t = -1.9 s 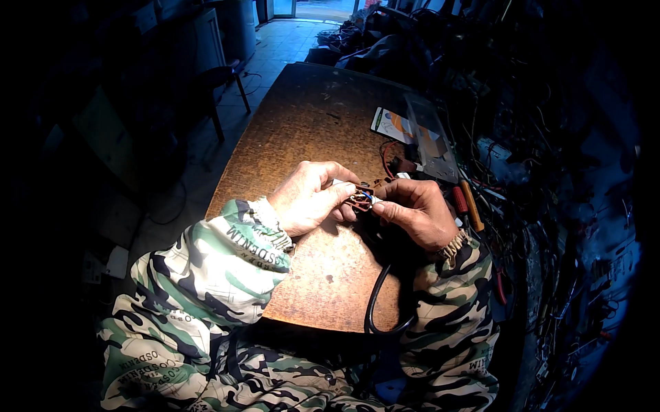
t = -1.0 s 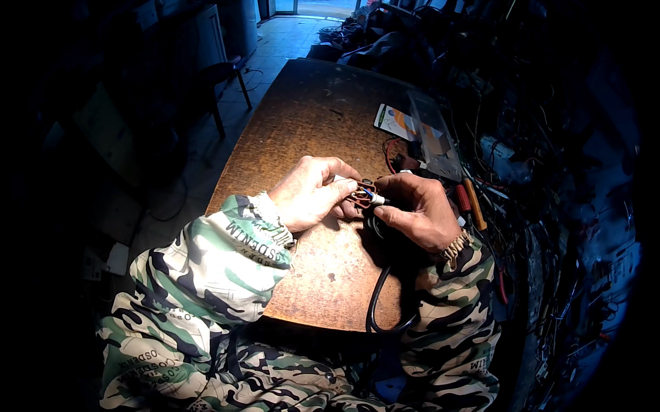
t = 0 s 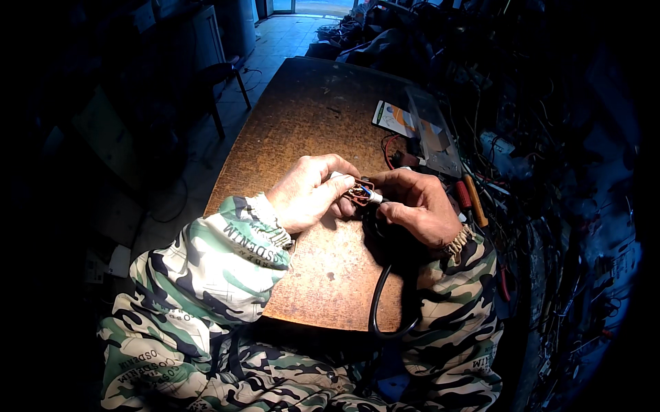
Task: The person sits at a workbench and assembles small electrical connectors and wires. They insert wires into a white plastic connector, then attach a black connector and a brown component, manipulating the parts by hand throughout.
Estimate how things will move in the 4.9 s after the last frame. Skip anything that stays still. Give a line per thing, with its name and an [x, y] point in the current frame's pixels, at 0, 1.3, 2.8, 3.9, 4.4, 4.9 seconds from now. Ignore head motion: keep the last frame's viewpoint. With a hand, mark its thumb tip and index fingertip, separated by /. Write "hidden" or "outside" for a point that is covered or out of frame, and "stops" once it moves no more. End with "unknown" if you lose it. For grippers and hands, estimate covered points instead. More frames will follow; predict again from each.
white connector with short colored wires: [358, 191] [357, 194] [357, 190] [354, 185] [353, 182] [348, 181]
left hand: [351, 180]/[354, 181] [349, 181]/[351, 183] [350, 179]/[352, 179] [346, 178]/[347, 175] [345, 173]/[350, 172] [338, 169]/[345, 170]
right hand: [383, 205]/[371, 186] [380, 207]/[387, 206] [385, 198]/[391, 204] [384, 195]/[389, 200] [387, 191]/[389, 195] [411, 172]/[408, 170]

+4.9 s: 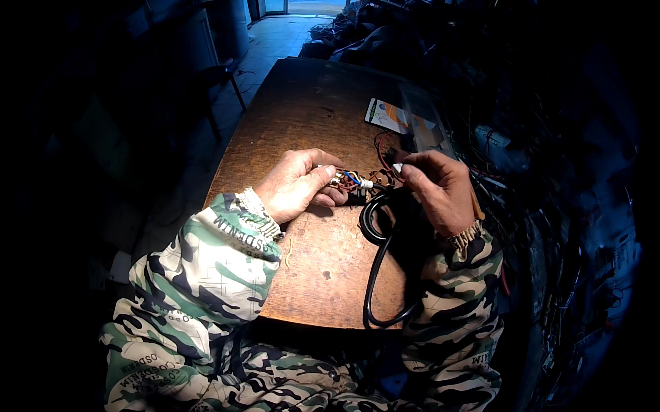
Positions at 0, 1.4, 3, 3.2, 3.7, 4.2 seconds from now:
left hand: [336, 167]/[343, 169] [332, 181]/[338, 165] [342, 187]/[335, 168] [344, 190]/[348, 166] [345, 197]/[348, 181] [350, 192]/[354, 182]
right hand: [409, 169]/[406, 167] [423, 212]/[422, 210] [366, 186]/[367, 184] [367, 186]/[365, 182] [364, 192]/[368, 190] [370, 190]/[370, 194]

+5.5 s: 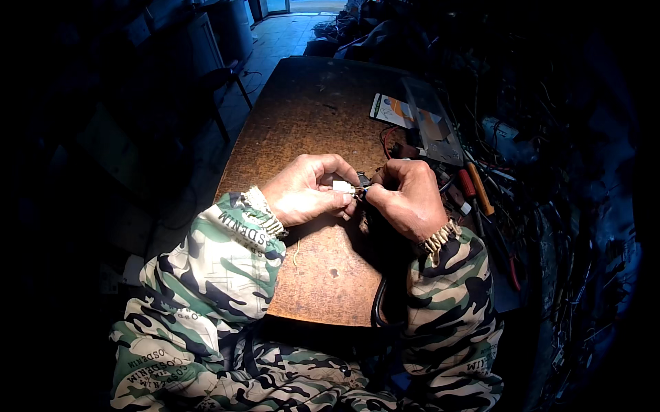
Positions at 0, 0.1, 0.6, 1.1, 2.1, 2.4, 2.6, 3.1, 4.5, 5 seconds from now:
right hand: [373, 187]/[380, 191] [372, 188]/[378, 190] [375, 193]/[374, 188] [378, 195]/[385, 193] [380, 192]/[379, 199] [373, 183]/[372, 194] [379, 168]/[375, 183] [528, 165]/[516, 167] [513, 243]/[517, 240] [508, 248]/[512, 241]

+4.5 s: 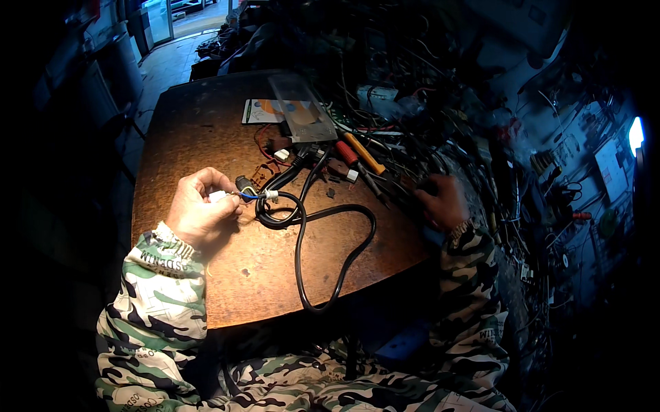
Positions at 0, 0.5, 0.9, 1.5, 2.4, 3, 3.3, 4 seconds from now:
white connector with short colored wires: [240, 196] [240, 195] [235, 196] [246, 196] [254, 193] [260, 192] [254, 191] [253, 191]
long metal scissors: hidden hidden hidden hidden hidden [389, 174] [343, 185] [316, 232]
left hand: [238, 198]/[230, 189] [234, 199]/[231, 191] [235, 199]/[228, 190] [251, 197]/[245, 189] [245, 195]/[245, 187] stops
right hand: [418, 191]/[421, 188] [413, 197]/[417, 190] [435, 195]/[439, 191] [437, 175]/[441, 168] [437, 144]/[440, 132] [394, 199]/[408, 179] [356, 219]/[378, 199] [325, 252]/[352, 271]

